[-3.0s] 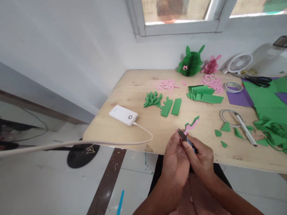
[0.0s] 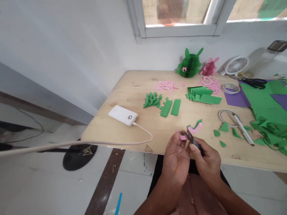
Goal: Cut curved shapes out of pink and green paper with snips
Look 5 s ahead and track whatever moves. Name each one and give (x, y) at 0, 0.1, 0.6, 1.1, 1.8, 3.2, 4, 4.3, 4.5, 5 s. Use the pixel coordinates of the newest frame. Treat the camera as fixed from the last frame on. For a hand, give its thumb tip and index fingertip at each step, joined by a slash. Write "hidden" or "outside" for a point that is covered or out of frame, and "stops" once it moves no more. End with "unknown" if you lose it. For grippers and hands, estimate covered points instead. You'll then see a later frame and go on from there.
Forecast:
pink and green curved paper cutout: (190, 129) (190, 131) (192, 135) (193, 132) (195, 134) (195, 137) stops
blue-handled snips: (193, 140) (197, 139) (197, 140) (198, 135) (200, 136) (201, 138) stops
left hand: (177, 134)/(179, 133) (177, 134)/(178, 134) (181, 136)/(181, 138) (185, 134)/(184, 136) (188, 138)/(186, 138) (187, 141)/(188, 144) stops
right hand: (191, 144)/(188, 139) (195, 145)/(191, 139) (188, 139)/(186, 137) (189, 138)/(188, 135) (193, 139)/(192, 142) (193, 143)/(193, 144) (193, 143)/(193, 146) (193, 143)/(194, 146) (194, 142)/(192, 143) (194, 143)/(191, 144)

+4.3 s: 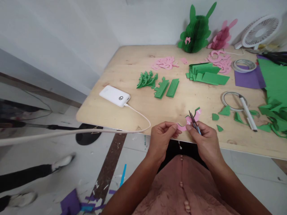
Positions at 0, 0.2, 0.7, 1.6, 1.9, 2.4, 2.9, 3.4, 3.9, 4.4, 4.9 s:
pink and green curved paper cutout: (188, 121) (188, 121) (188, 121) (189, 122) (188, 122) (189, 121) (190, 121) (191, 121) (192, 122) (192, 123) (196, 133)
blue-handled snips: (194, 122) (194, 122) (194, 123) (194, 124) (194, 124) (196, 124) (197, 123) (198, 122) (199, 123) (203, 125) (217, 141)
left hand: (179, 125)/(179, 128) (179, 125)/(179, 128) (179, 125)/(179, 127) (181, 129)/(180, 129) (181, 127)/(180, 128) (182, 127)/(181, 129) (182, 128)/(181, 129) (187, 130)/(184, 131) (187, 131)/(185, 131) (186, 131)/(184, 133) (188, 139)/(184, 142)
right hand: (186, 127)/(186, 130) (186, 126)/(184, 127) (186, 127)/(183, 128) (186, 127)/(184, 126) (186, 127)/(183, 128) (188, 127)/(185, 128) (188, 125)/(186, 127) (188, 127)/(189, 128) (190, 126)/(189, 128) (196, 130)/(194, 129) (219, 134)/(215, 147)

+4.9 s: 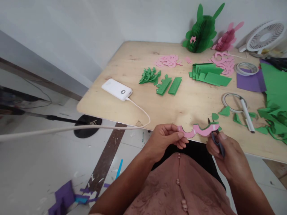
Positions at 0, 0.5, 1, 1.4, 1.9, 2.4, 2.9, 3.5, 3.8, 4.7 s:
pink and green curved paper cutout: (196, 128) (196, 128) (196, 128) (195, 126) (198, 127) (198, 127) (198, 127) (198, 126) (194, 121) (199, 124)
blue-handled snips: (215, 138) (205, 141) (200, 140) (211, 137) (210, 127) (210, 126) (211, 126) (211, 126) (212, 127) (209, 129)
left hand: (187, 134)/(183, 137) (188, 133)/(183, 137) (188, 134)/(185, 137) (186, 132)/(183, 135) (190, 133)/(187, 135) (188, 128)/(187, 132) (188, 128)/(187, 132) (189, 128)/(187, 132) (186, 126)/(185, 131) (190, 128)/(188, 133)
right hand: (217, 132)/(212, 144) (205, 135)/(197, 142) (202, 137)/(193, 143) (210, 133)/(207, 141) (196, 128)/(205, 142) (195, 128)/(206, 142) (196, 128)/(207, 142) (197, 127)/(207, 143) (201, 129)/(201, 134) (196, 131)/(199, 140)

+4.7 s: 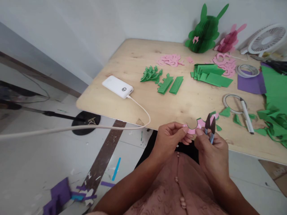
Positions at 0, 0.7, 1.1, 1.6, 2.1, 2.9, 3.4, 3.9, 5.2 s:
left hand: (192, 127)/(189, 132) (192, 128)/(189, 132) (193, 127)/(190, 132) (193, 127)/(190, 132) (193, 126)/(191, 132) (193, 126)/(190, 132) (193, 127)/(190, 132) (192, 128)/(190, 133) (191, 133)/(190, 134)

